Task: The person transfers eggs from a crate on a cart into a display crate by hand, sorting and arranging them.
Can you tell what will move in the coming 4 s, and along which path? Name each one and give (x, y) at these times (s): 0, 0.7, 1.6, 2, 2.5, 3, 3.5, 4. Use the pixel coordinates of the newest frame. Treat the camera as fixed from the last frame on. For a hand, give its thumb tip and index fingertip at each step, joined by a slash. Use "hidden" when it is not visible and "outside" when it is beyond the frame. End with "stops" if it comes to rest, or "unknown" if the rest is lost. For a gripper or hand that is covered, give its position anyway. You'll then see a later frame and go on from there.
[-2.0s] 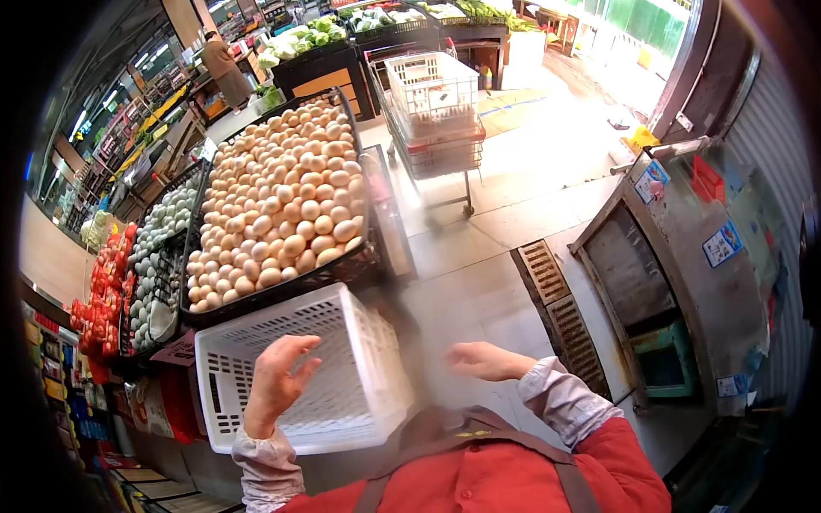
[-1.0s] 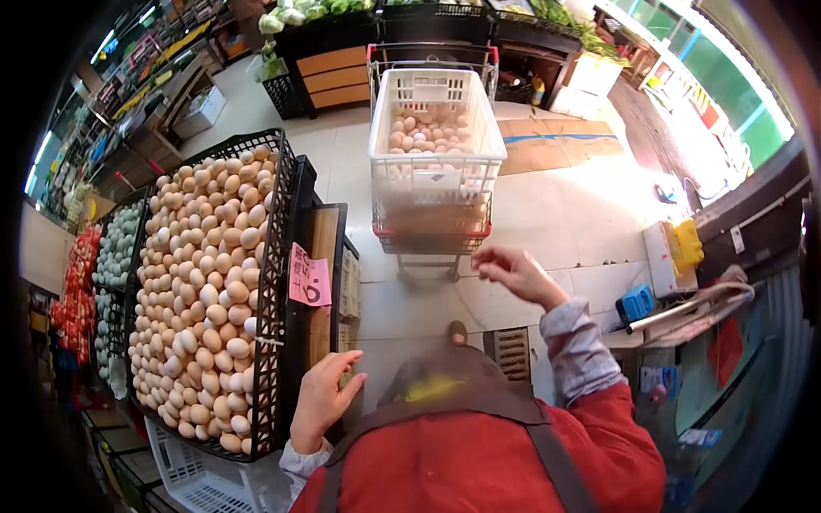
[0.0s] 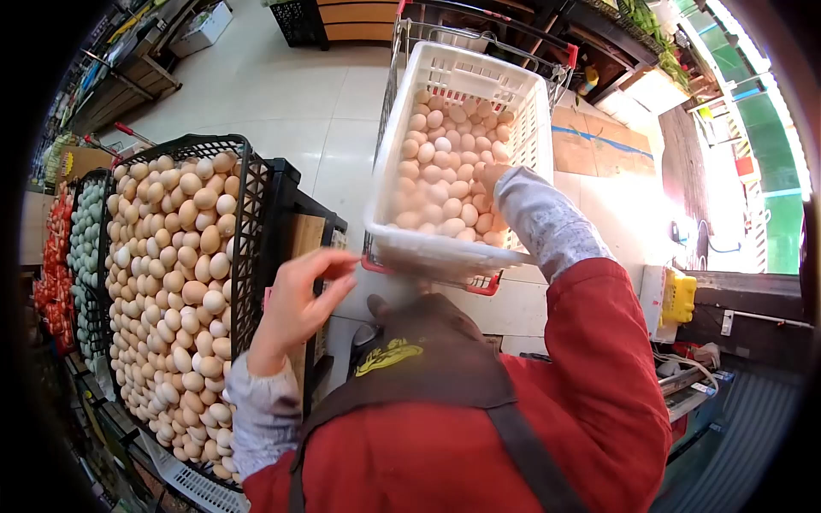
first handful of pale eggs: hidden hidden hidden hidden (477, 168) (497, 108) (485, 73) (190, 320)
second handful of pale eggs: hidden hidden hidden hidden hidden hidden (443, 162) (206, 423)
left hand: (352, 280)/(353, 259) (456, 212)/(471, 191) (454, 221)/(468, 179) (452, 217)/(474, 191) (461, 193)/(475, 193) (456, 209)/(465, 198) (448, 190)/(444, 157) (218, 423)/(196, 417)
right hand: (489, 200)/(479, 178) (463, 198)/(457, 178) (467, 204)/(463, 185) (471, 193)/(466, 173) (480, 177)/(475, 159) (520, 100)/(488, 106) (512, 67)/(480, 67) (195, 328)/(184, 310)

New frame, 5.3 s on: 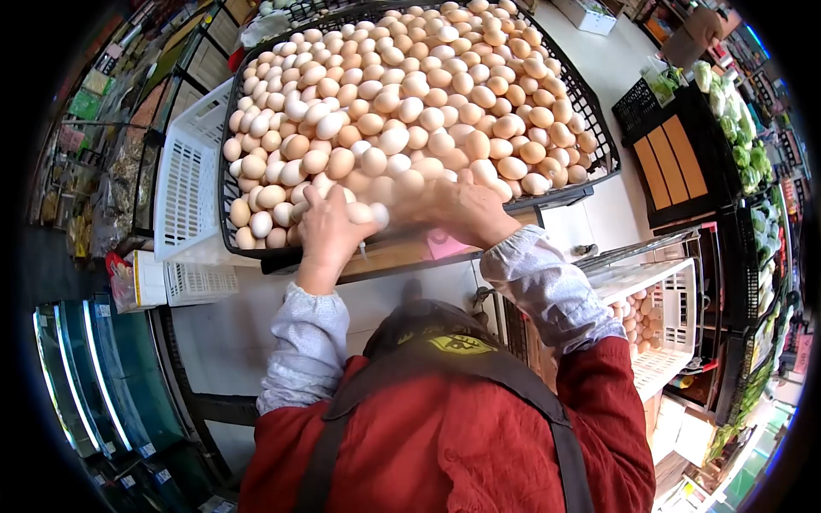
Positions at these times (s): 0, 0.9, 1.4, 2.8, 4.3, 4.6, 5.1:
first handful of brown eggs: hidden hidden (629, 356) (685, 251) hidden hidden hidden
handful of white and brown eggs: hidden hidden hidden (606, 253) (394, 207) hidden hidden
left hand: (376, 224)/(343, 203) (447, 173)/(441, 166) (614, 371)/(611, 363) (599, 284)/(614, 253) (388, 210)/(389, 181) (563, 233)/(572, 221) (623, 339)/(619, 334)
right hand: (426, 215)/(442, 201) (627, 337)/(628, 334) (611, 367)/(609, 360) (692, 273)/(682, 236) (653, 249)/(648, 235) (618, 347)/(623, 337) (587, 371)/(590, 350)

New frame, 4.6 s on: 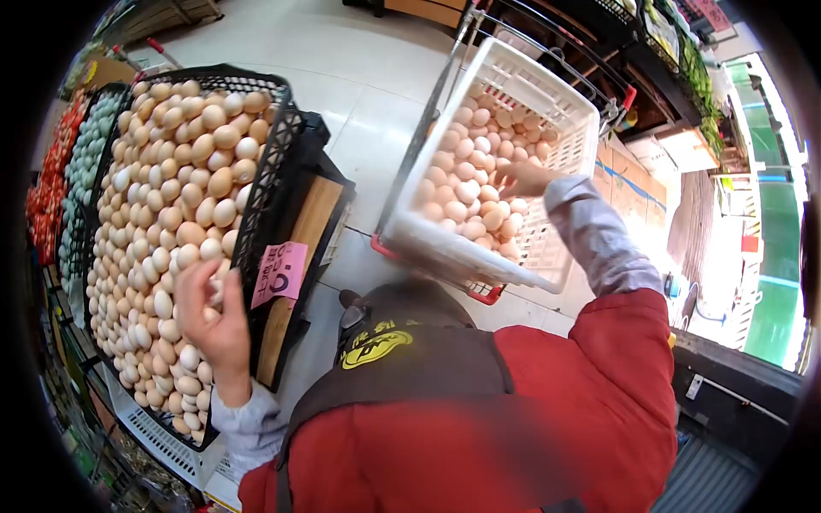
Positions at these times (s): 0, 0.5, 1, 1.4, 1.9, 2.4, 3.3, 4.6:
third handful of pale eggs: hidden hidden hidden hidden (496, 173) (151, 370) (143, 378) (141, 345)
fourth handful of pale eggs: hidden hidden hidden hidden (506, 230) (507, 181) (123, 337) hidden
left hand: (230, 273)/(217, 261) (481, 195)/(474, 194) (467, 205)/(468, 200) (466, 200)/(467, 197) (486, 197)/(501, 168) (164, 374)/(142, 357) (152, 383)/(140, 375) (148, 353)/(135, 345)
right hand: (502, 192)/(499, 176) (501, 237)/(486, 217) (500, 241)/(490, 222) (496, 238)/(487, 219) (513, 241)/(494, 230) (504, 186)/(496, 170) (130, 348)/(123, 337) (198, 293)/(179, 280)

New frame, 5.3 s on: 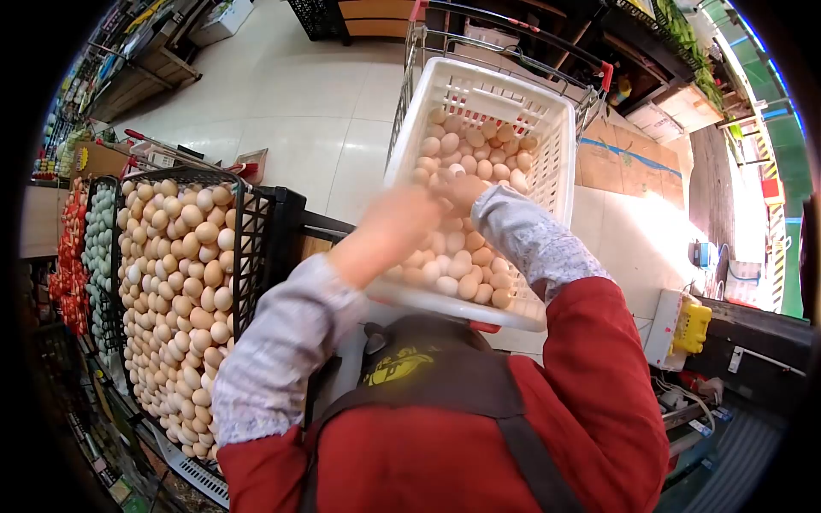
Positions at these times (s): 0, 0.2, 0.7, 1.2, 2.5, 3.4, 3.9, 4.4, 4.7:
second handful of brown eggs: hidden hidden hidden hidden hidden (201, 312) (164, 425) (183, 460) (164, 448)
third handful of brown eggs: hidden hidden hidden hidden hidden hidden (453, 174) (462, 162) (422, 154)
left hand: (426, 233)/(428, 223) (438, 200)/(434, 198) (442, 173)/(446, 175) (440, 183)/(435, 184) (440, 185)/(443, 184) (209, 321)/(218, 314) (157, 435)/(159, 415) (177, 469)/(182, 457) (161, 451)/(167, 445)
right hand: (447, 210)/(432, 189) (445, 205)/(434, 185) (442, 190)/(439, 185) (453, 198)/(443, 186) (449, 207)/(443, 195) (424, 153)/(424, 157) (445, 168)/(449, 166) (444, 171)/(449, 163) (448, 156)/(454, 153)

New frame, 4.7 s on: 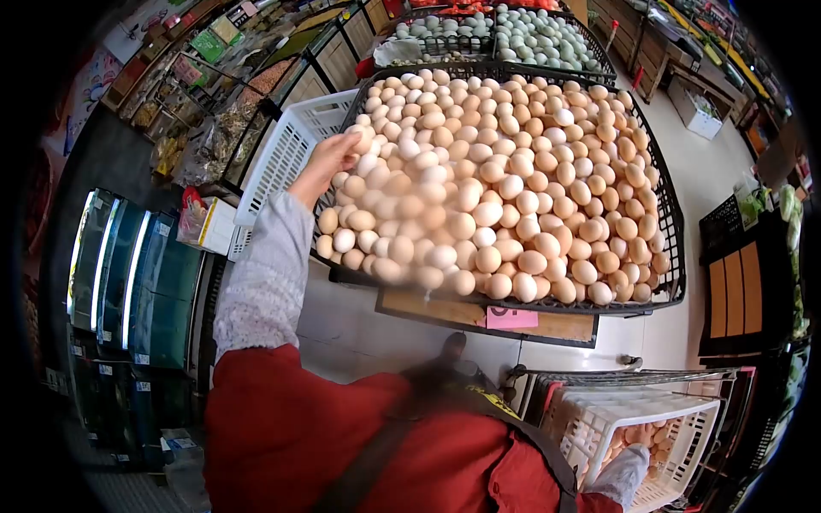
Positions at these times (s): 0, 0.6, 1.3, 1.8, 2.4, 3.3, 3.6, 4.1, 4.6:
second handful of brown eggs: (359, 137) (382, 126) hidden hidden hidden hidden hidden hidden hidden
third handful of brown eggs: (668, 421) (736, 374) (458, 147) hidden hidden hidden hidden hidden hidden
fourth handful of brown eggs: hidden hidden hidden hidden hidden hidden hidden (645, 453) (669, 404)
left hand: (358, 135)/(362, 141) (396, 137)/(384, 130) (380, 143)/(375, 129) (439, 119)/(444, 110) (682, 408)/(687, 407) (612, 424)/(614, 416) (607, 427)/(611, 419) (638, 455)/(645, 445) (680, 400)/(671, 398)
right hand: (656, 427)/(654, 427) (723, 389)/(743, 374) (446, 162)/(458, 151) (461, 154)/(478, 133) (666, 449)/(661, 450) (617, 442)/(623, 435) (616, 441)/(620, 434) (612, 434)/(619, 428) (589, 436)/(603, 414)

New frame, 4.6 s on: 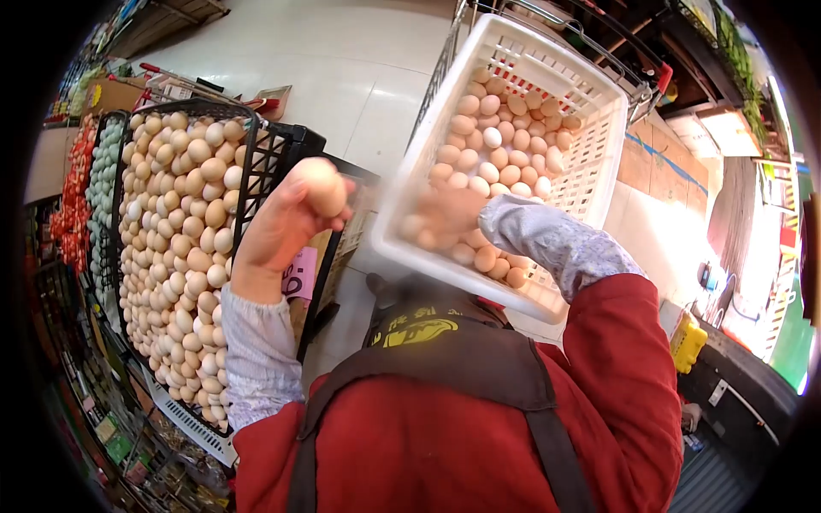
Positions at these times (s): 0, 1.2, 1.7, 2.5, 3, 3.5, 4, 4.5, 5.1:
fourth handful of brown eggs: (321, 189) (207, 315) (177, 407) (179, 404) (186, 402) (185, 408) (187, 420) (186, 420) hidden
fifth handful of pale eggs: hidden hidden hidden (480, 164) (333, 176) (146, 356) (150, 361) (156, 367) hidden
left hand: (302, 181)/(333, 169) (197, 316)/(205, 302) (176, 399)/(178, 400) (173, 403)/(176, 395) (191, 401)/(186, 401) (193, 406)/(180, 410) (201, 420)/(190, 422) stops
right hand: (436, 235)/(419, 206) (425, 218)/(419, 197) (429, 204)/(428, 184) (488, 164)/(488, 157) (341, 210)/(353, 161) (149, 367)/(143, 346) (166, 370)/(160, 365) (168, 367)/(163, 367) (170, 380)/(154, 383)

